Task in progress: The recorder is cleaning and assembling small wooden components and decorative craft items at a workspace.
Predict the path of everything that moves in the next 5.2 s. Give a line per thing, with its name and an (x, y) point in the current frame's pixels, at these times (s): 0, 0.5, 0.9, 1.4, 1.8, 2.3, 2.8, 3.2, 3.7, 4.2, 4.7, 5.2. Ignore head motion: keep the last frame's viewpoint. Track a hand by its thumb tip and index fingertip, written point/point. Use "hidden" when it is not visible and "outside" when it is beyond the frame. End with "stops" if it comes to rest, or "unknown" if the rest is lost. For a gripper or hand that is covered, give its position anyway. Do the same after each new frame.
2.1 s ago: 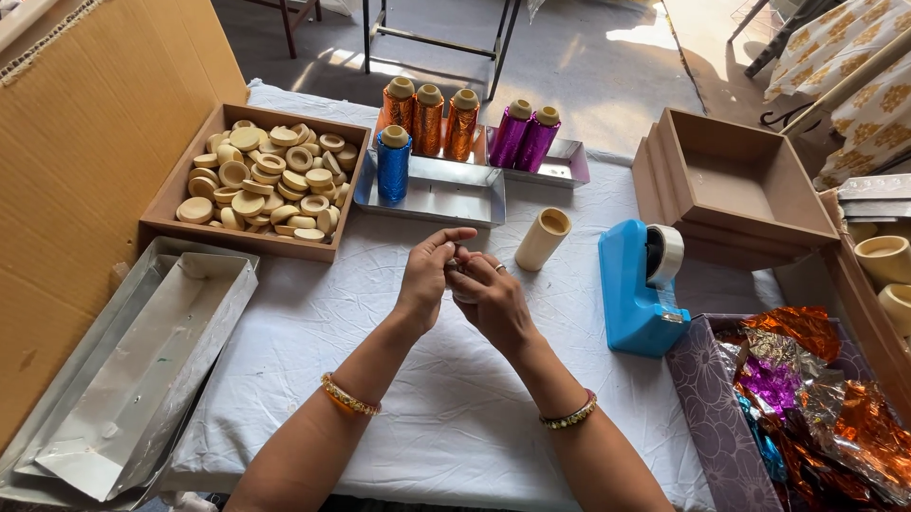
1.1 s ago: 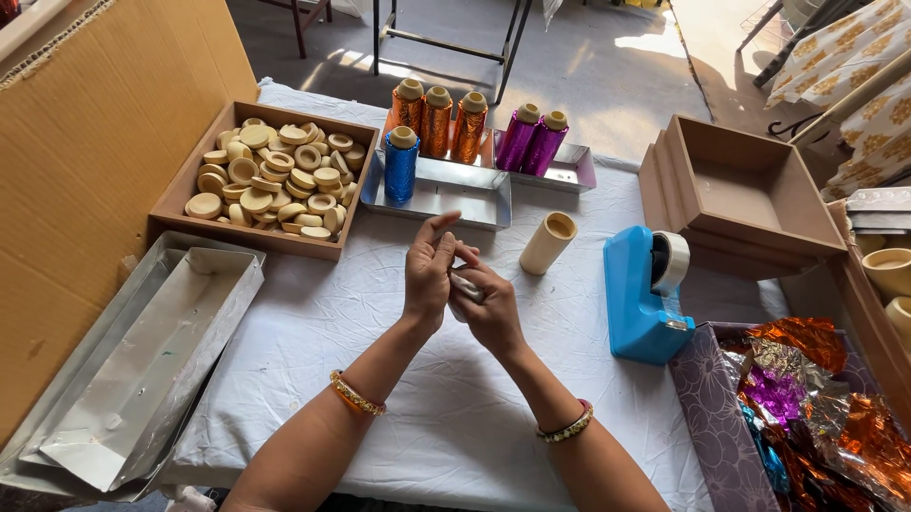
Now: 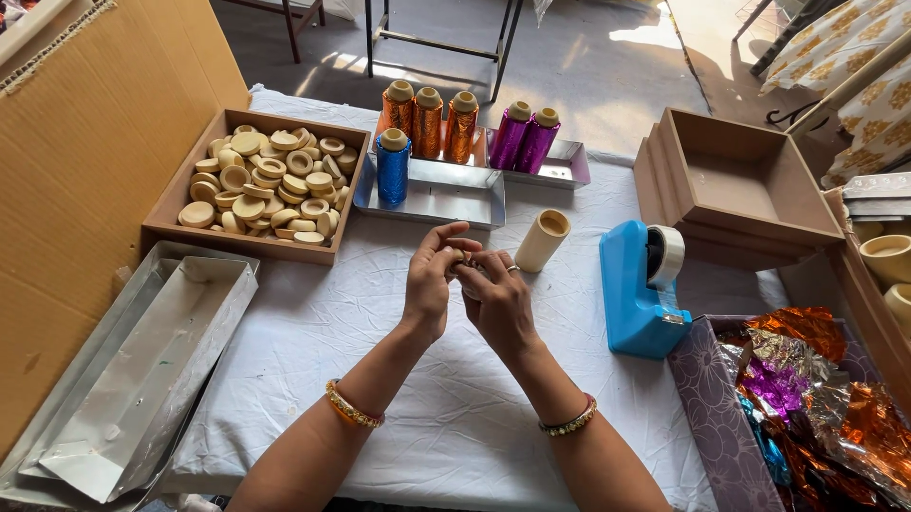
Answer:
small white cloth rag: (467, 282) (479, 280) (462, 290) (464, 296) (471, 289) (468, 292) (488, 278) (495, 282) (512, 276) (529, 270) (468, 285) (479, 268)
round wooden cap with hole: (463, 257) (458, 255) (447, 273) (446, 274) (451, 275) (448, 273) (446, 280) (463, 283) (485, 288) (507, 293) hidden hidden
left hand: (449, 248)/(465, 228) (444, 250)/(472, 238) (444, 241)/(467, 248) (446, 257)/(473, 237) (451, 257)/(479, 236) (447, 251)/(476, 231) (421, 242)/(458, 235) (463, 256)/(505, 251) (480, 268)/(504, 267) (513, 297)/(524, 278) (459, 254)/(496, 247) (446, 243)/(466, 238)
right hand: (459, 278)/(456, 267) (468, 272)/(461, 246) (446, 296)/(443, 281) (446, 291)/(449, 283) (456, 285)/(456, 272) (453, 285)/(453, 271) (471, 275)/(468, 266) (480, 266)/(483, 266) (481, 264)/(479, 261) (530, 250)/(517, 247) (457, 285)/(451, 245) (495, 264)/(496, 246)

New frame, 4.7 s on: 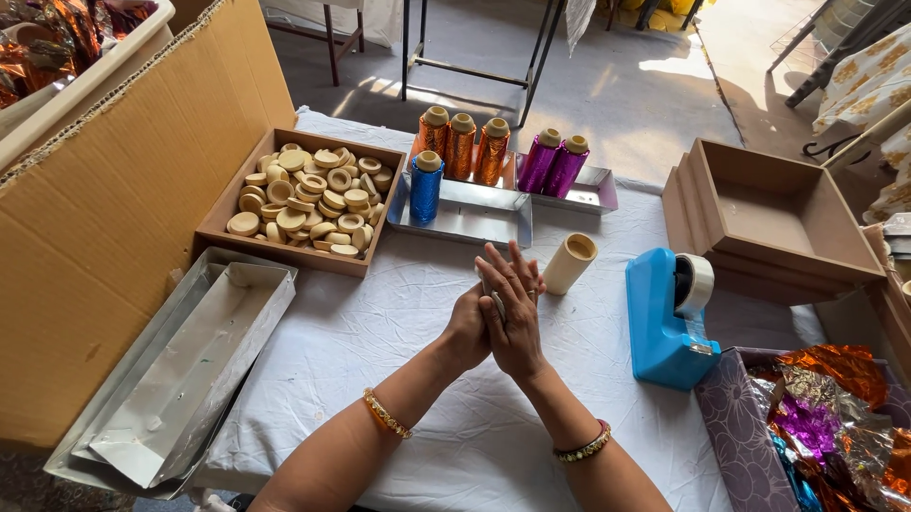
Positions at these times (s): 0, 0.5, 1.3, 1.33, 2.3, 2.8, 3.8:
small white cloth rag: (494, 297) (505, 282) (484, 289) (483, 288) (492, 283) (501, 278) (487, 300)
left hand: (486, 268)/(523, 262) (474, 257)/(494, 252) (473, 254)/(508, 257) (472, 254)/(506, 258) (484, 254)/(495, 227) (487, 264)/(510, 253) (486, 253)/(498, 255)
right hand: (484, 297)/(479, 259) (521, 278)/(522, 261) (482, 295)/(486, 284) (481, 296)/(484, 284) (484, 297)/(478, 279) (494, 292)/(487, 274) (490, 301)/(480, 288)

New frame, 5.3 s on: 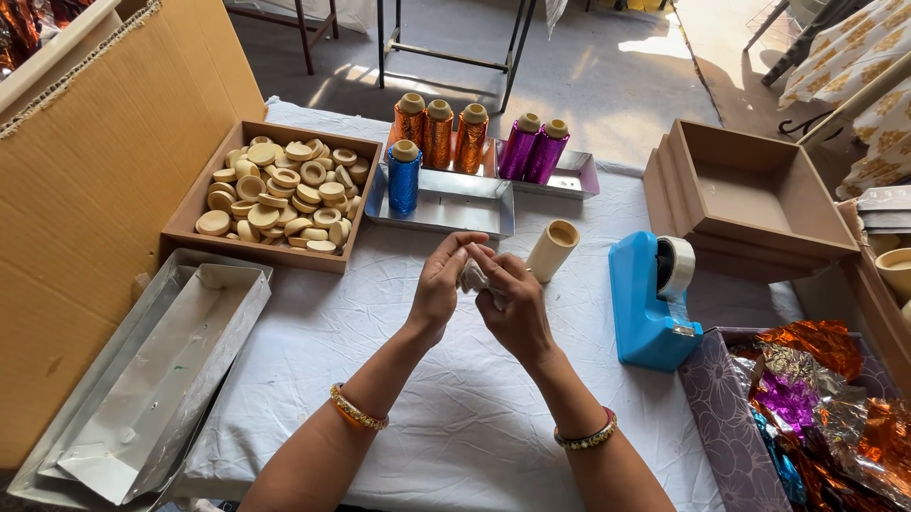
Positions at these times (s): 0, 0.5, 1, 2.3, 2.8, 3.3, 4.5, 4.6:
small white cloth rag: (477, 277) (465, 268) (473, 275) (477, 285) (480, 263) (494, 291) (418, 309) (415, 309)
left hand: (460, 248)/(484, 236) (455, 249)/(469, 227) (461, 248)/(471, 211) (456, 245)/(469, 218) (468, 261)/(500, 244) (454, 234)/(461, 211) (319, 172)/(319, 166) (333, 188)/(324, 177)
right hand: (477, 291)/(469, 250) (470, 285)/(468, 275) (465, 286)/(462, 271) (468, 284)/(461, 270) (481, 278)/(474, 264) (498, 278)/(486, 272) (425, 332)/(416, 313) (424, 331)/(415, 314)

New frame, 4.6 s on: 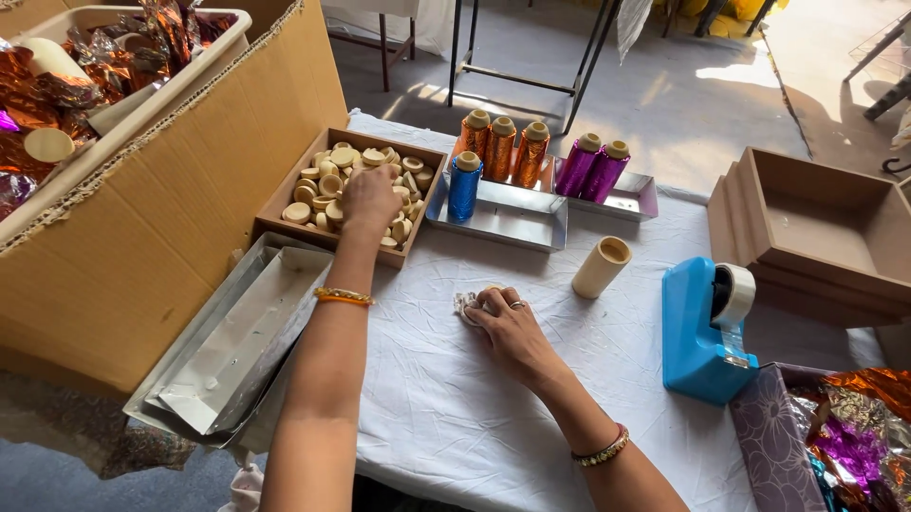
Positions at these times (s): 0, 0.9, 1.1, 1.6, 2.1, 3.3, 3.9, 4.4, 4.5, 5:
small white cloth rag: (467, 306) (541, 253) (543, 256) (539, 283) (544, 259) (541, 281) (558, 267) stops
round wooden disc lid: hidden (523, 258) (531, 259) (533, 257) (534, 259) (536, 261) (526, 247) (545, 265) stops
left hand: (402, 190)/(396, 180) (522, 249)/(531, 252) (537, 274)/(537, 252) (537, 270)/(537, 253) (544, 269)/(538, 257) (542, 265)/(539, 260) (529, 244)/(528, 243) (548, 268)/(550, 264) stops
right hand: (473, 328)/(466, 311) (539, 274)/(536, 261) (539, 275)/(537, 265) (543, 275)/(536, 262) (536, 277)/(535, 267) (535, 277)/(535, 266) (555, 269)/(554, 250) (562, 268)/(559, 245) (568, 269)/(559, 249) (553, 270)/(553, 247)

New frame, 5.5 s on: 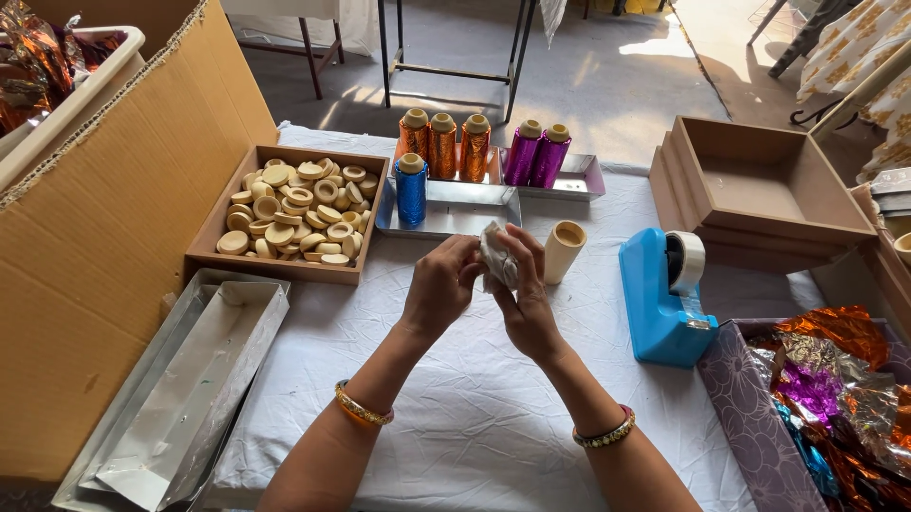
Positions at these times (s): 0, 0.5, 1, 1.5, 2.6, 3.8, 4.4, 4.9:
left hand: (485, 262)/(484, 248) (487, 270)/(491, 264) (489, 264)/(487, 263) (486, 263)/(484, 253) (486, 268)/(490, 259) (487, 269)/(485, 261) (478, 257)/(475, 258) (481, 270)/(499, 236)
right hand: (492, 281)/(496, 237) (501, 272)/(496, 260) (504, 270)/(497, 259) (501, 268)/(490, 257) (499, 275)/(495, 264) (502, 281)/(495, 265) (507, 272)/(503, 253) (492, 280)/(492, 258)

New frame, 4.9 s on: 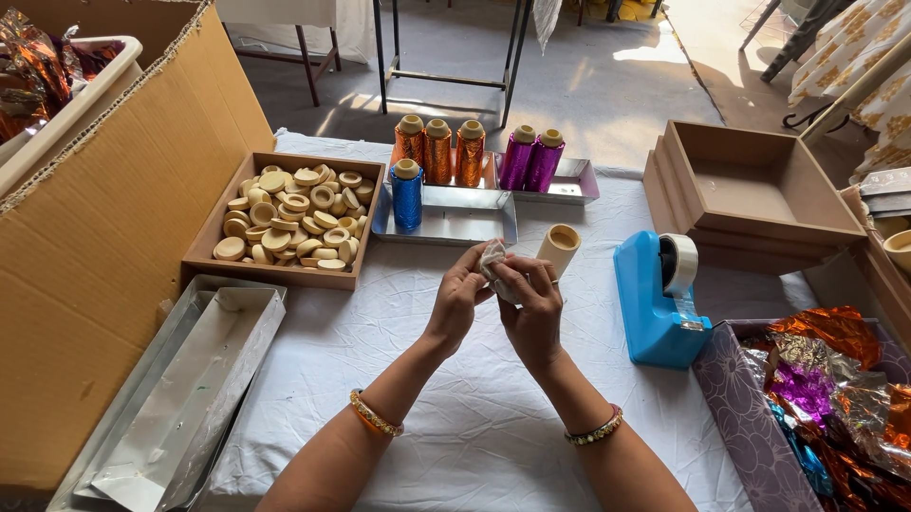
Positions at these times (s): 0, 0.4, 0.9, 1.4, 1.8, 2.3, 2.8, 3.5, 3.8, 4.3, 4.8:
small white cloth rag: (497, 267) (492, 279) (487, 284) (484, 287) (484, 288) (497, 282) (498, 282) (498, 281) (484, 289) (498, 283) (491, 284)
left hand: (479, 273)/(496, 239) (462, 253)/(502, 251) (456, 252)/(502, 254) (446, 247)/(496, 250) (441, 245)/(494, 248) (439, 247)/(493, 244) (452, 254)/(504, 256) (442, 249)/(497, 248) (430, 246)/(490, 245) (444, 254)/(500, 255) (469, 264)/(508, 269)
right hand: (491, 282)/(491, 261) (488, 284)/(487, 265) (479, 294)/(477, 277) (476, 297)/(475, 282) (479, 295)/(477, 280) (490, 285)/(489, 270) (487, 283)/(489, 267) (488, 283)/(489, 268) (479, 293)/(478, 279) (485, 287)/(488, 270) (481, 290)/(485, 272)

